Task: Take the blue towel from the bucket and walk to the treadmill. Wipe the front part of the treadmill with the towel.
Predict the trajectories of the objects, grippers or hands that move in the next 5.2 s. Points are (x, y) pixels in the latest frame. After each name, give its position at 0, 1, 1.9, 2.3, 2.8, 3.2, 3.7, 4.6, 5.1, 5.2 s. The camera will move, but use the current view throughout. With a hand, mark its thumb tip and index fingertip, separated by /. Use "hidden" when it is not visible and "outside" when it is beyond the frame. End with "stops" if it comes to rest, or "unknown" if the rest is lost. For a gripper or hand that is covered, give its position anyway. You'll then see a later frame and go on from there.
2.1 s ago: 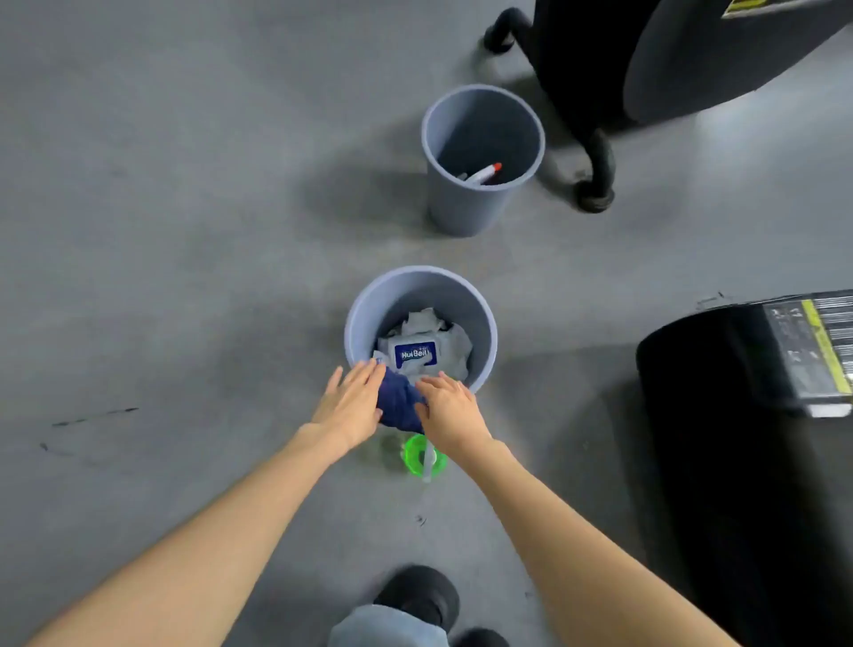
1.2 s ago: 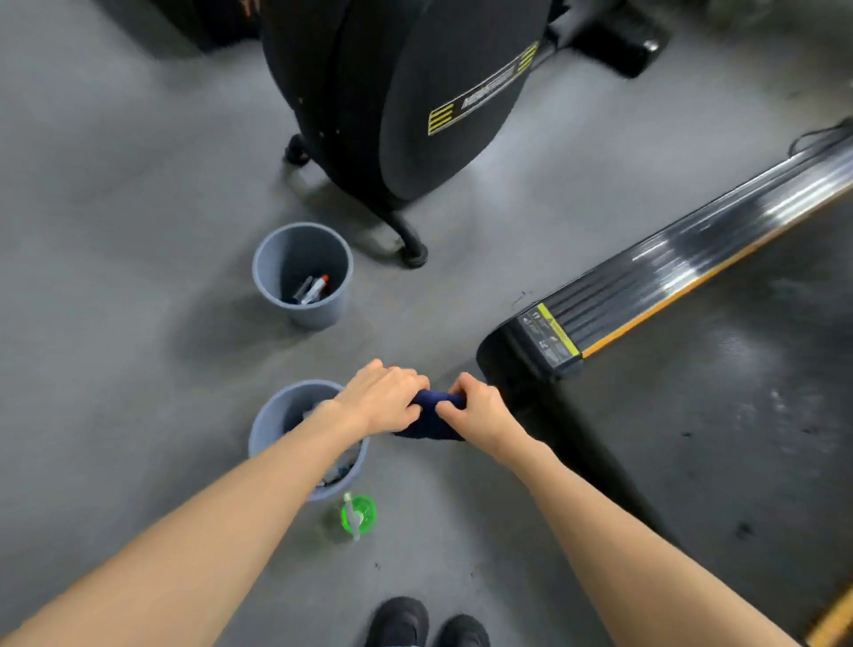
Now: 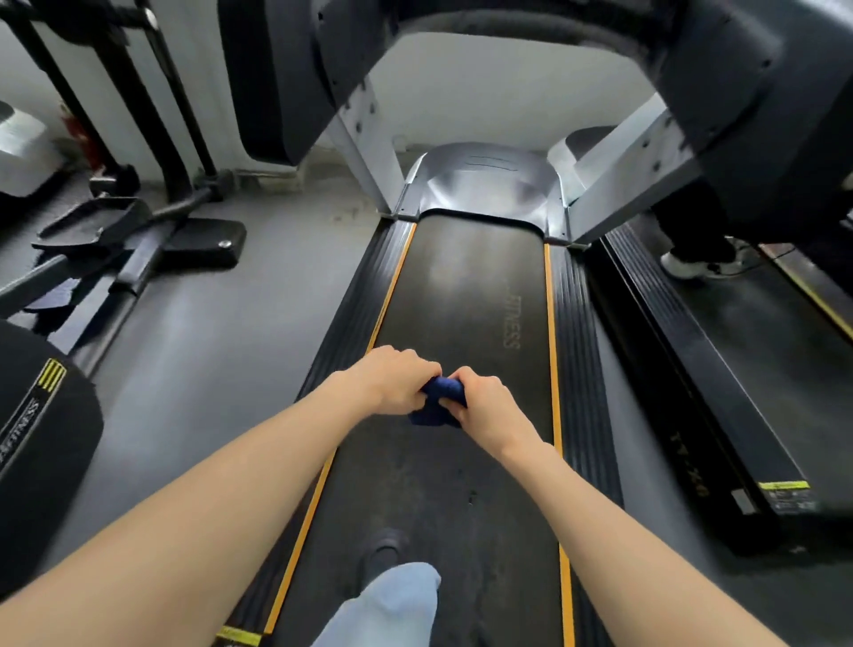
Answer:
blue towel: (439, 400) (530, 157) (481, 223) (454, 222) (446, 240) (453, 239) (460, 227) (432, 224) (442, 223) (435, 226)
left hand: (426, 390)/(435, 380) (477, 139)/(482, 140) (422, 231)/(426, 232) (418, 242)/(429, 238) (428, 244)/(427, 238) stops
right hand: (446, 400)/(449, 387) (527, 151)/(541, 151) (481, 220)/(475, 218) (452, 221)/(453, 218) (446, 239)/(447, 236) (439, 235)/(448, 232) (446, 228)/(449, 218) (436, 232)/(422, 223) (437, 224)/(434, 213) (431, 231)/(425, 220)

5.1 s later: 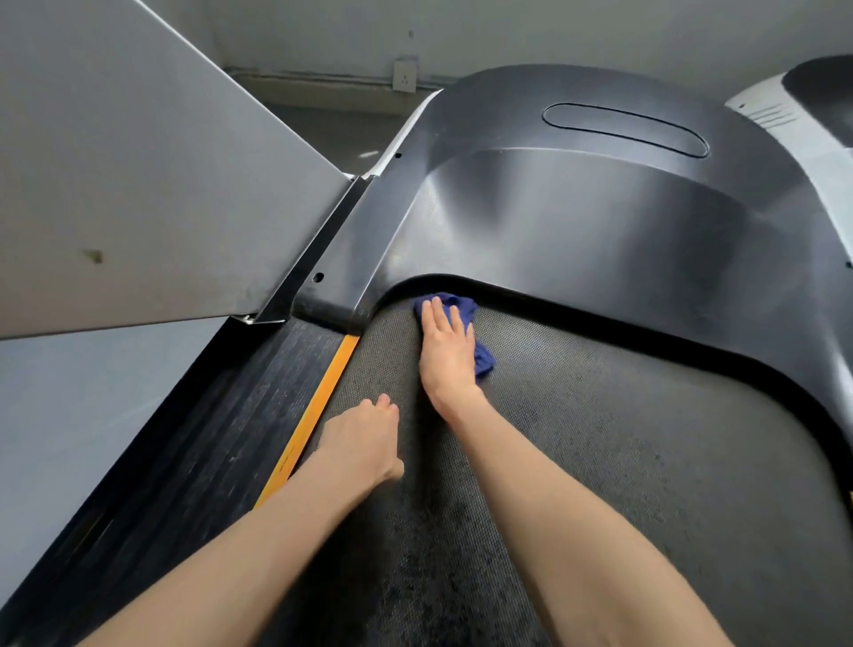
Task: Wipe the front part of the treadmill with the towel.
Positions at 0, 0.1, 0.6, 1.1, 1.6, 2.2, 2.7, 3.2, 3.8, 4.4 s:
blue towel: (454, 332) (428, 348) (485, 351) (457, 342) (582, 384) (554, 393) (557, 380) (454, 377) (382, 387) (378, 424)
left hand: (392, 456)/(392, 402) (390, 453)/(393, 401) (388, 441)/(392, 404) (386, 435)/(391, 388) (394, 440)/(388, 412) (384, 441)/(389, 406) (383, 456)/(398, 395) (307, 457)/(306, 377) (314, 447)/(309, 371) (314, 448)/(311, 374)
right hand: (438, 336)/(430, 293) (411, 364)/(394, 320) (469, 365)/(454, 331) (453, 361)/(431, 310) (553, 386)/(566, 344) (528, 394)/(527, 376) (538, 374)/(546, 349) (441, 400)/(432, 352) (391, 417)/(357, 386) (396, 447)/(350, 424)

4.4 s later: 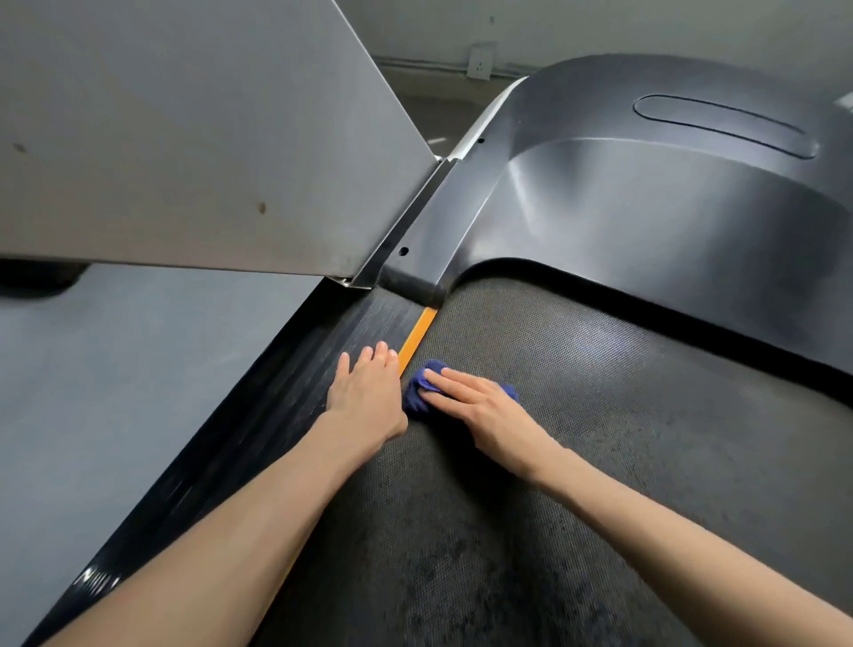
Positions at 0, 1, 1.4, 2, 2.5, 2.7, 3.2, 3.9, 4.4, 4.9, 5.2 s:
blue towel: (450, 392) (461, 447) (492, 372) (634, 395) (765, 447) (617, 466) (652, 396) (749, 390) (708, 402) (795, 482) (771, 492)
left hand: (394, 405)/(395, 339) (388, 411)/(389, 356) (384, 407)/(390, 346) (435, 422)/(466, 362) (499, 439)/(521, 403) (527, 416)/(520, 405) (533, 411)/(526, 412) (517, 424)/(518, 405) (524, 430)/(520, 412) (518, 441)/(518, 414) (522, 438)/(513, 418)
right hand: (466, 416)/(424, 389) (473, 476)/(434, 448) (479, 390)/(468, 354) (619, 409)/(616, 370) (753, 457)/(750, 419) (627, 505)/(590, 451) (644, 427)/(633, 386) (737, 410)/(738, 358) (729, 453)/(697, 389) (828, 559)/(796, 476) (780, 550)/(754, 485)

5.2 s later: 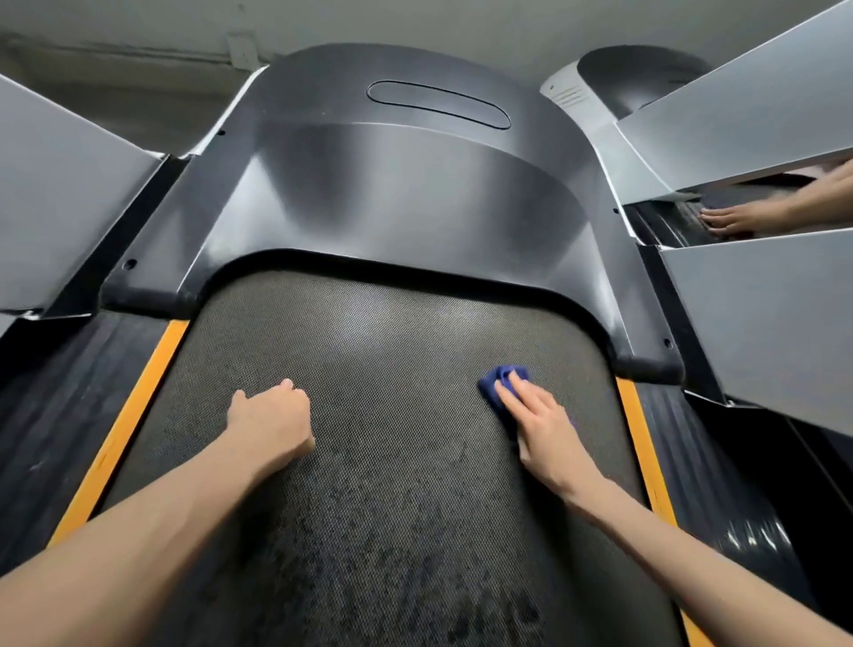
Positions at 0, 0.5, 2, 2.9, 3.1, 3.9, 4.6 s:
blue towel: (513, 396) (447, 424) (435, 368) (558, 353) (525, 398) (550, 397) (525, 428)
left hand: (298, 422)/(293, 406) (309, 418)/(308, 405) (300, 429)/(298, 400) (304, 432)/(293, 404) (308, 429)/(296, 408) (353, 442)/(369, 410) (348, 447)/(368, 405)
right hand: (525, 439)/(503, 395) (455, 454)/(438, 420) (417, 370)/(414, 343) (558, 373)/(550, 327) (512, 415)/(497, 371) (549, 432)/(541, 379) (502, 439)/(496, 400)

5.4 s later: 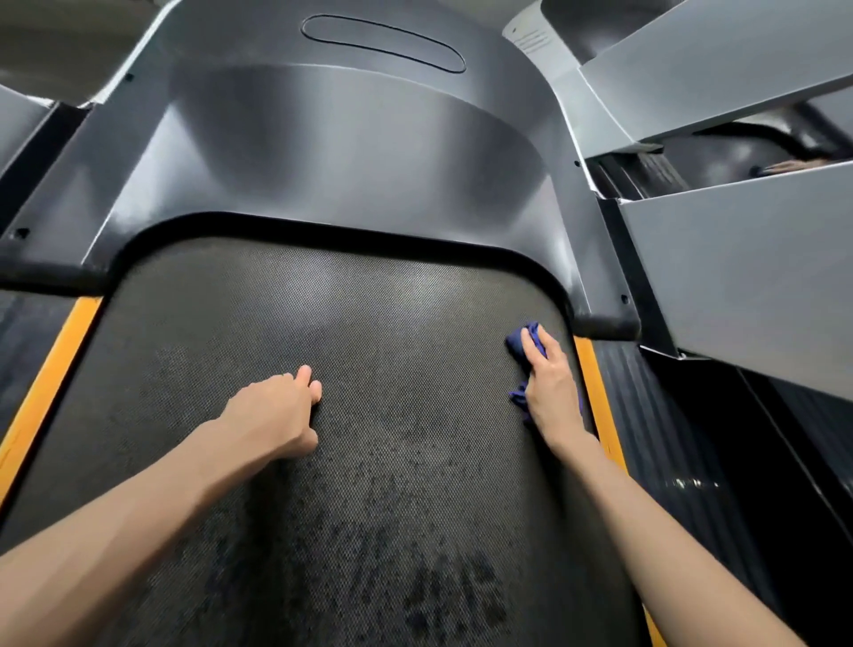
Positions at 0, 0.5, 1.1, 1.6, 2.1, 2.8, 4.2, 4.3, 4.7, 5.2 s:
blue towel: (532, 363) (460, 423) (517, 429) (498, 416) (498, 382) (382, 343) (515, 348) (527, 339) (420, 436) (377, 447)
left hand: (300, 426)/(315, 380) (304, 427)/(316, 379) (293, 438)/(322, 373) (290, 442)/(320, 378) (298, 438)/(319, 374) (301, 432)/(324, 371) (289, 454)/(320, 376) (294, 452)/(321, 378) (292, 455)/(320, 377) (245, 490)/(274, 403)
right hand: (532, 378)/(522, 335) (459, 446)/(431, 409) (520, 461)/(502, 408) (501, 444)/(487, 405) (486, 394)/(481, 356) (389, 367)/(363, 324) (506, 377)/(505, 332) (519, 354)/(527, 324) (419, 456)/(394, 425) (364, 468)/(345, 427)

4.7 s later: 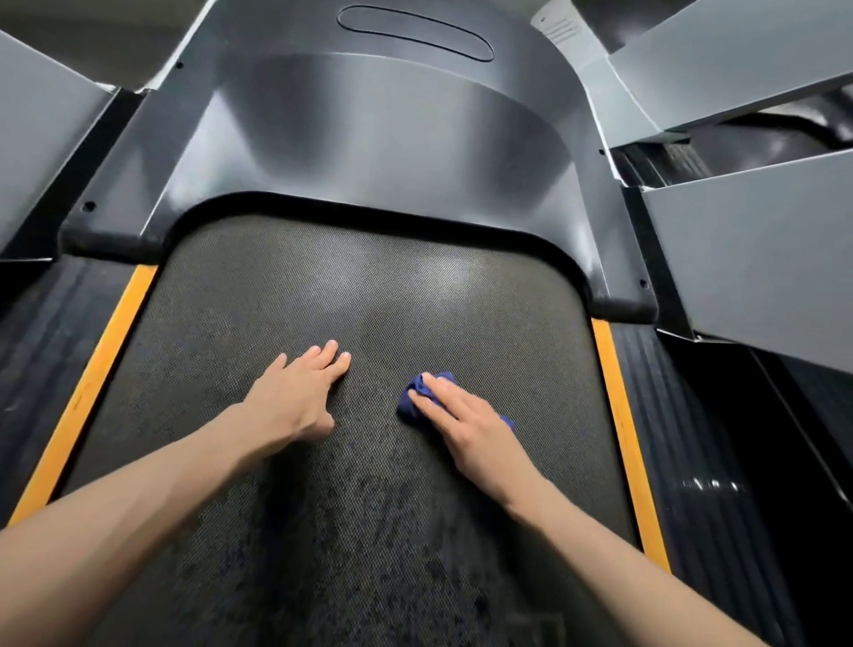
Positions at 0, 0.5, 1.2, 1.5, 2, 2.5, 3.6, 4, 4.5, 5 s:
blue towel: (441, 404) (401, 412) (346, 417) (421, 378) (438, 318) (410, 307) (272, 315) (253, 309) (189, 352) (213, 351)
left hand: (323, 414)/(349, 346) (281, 444)/(308, 368) (208, 443)/(261, 387) (171, 465)/(224, 409) (161, 484)/(222, 407) (161, 478)/(217, 409) (131, 523)/(180, 434) (99, 522)/(153, 469) (83, 570)/(149, 495) (84, 580)/(152, 505)
right hand: (439, 423)/(417, 393) (389, 430)/(371, 393) (357, 445)/(331, 413) (409, 388)/(407, 345) (431, 329)/(435, 287) (409, 326)/(409, 281) (259, 324)/(240, 283) (250, 326)/(232, 292) (210, 367)/(170, 348) (246, 370)/(197, 344)

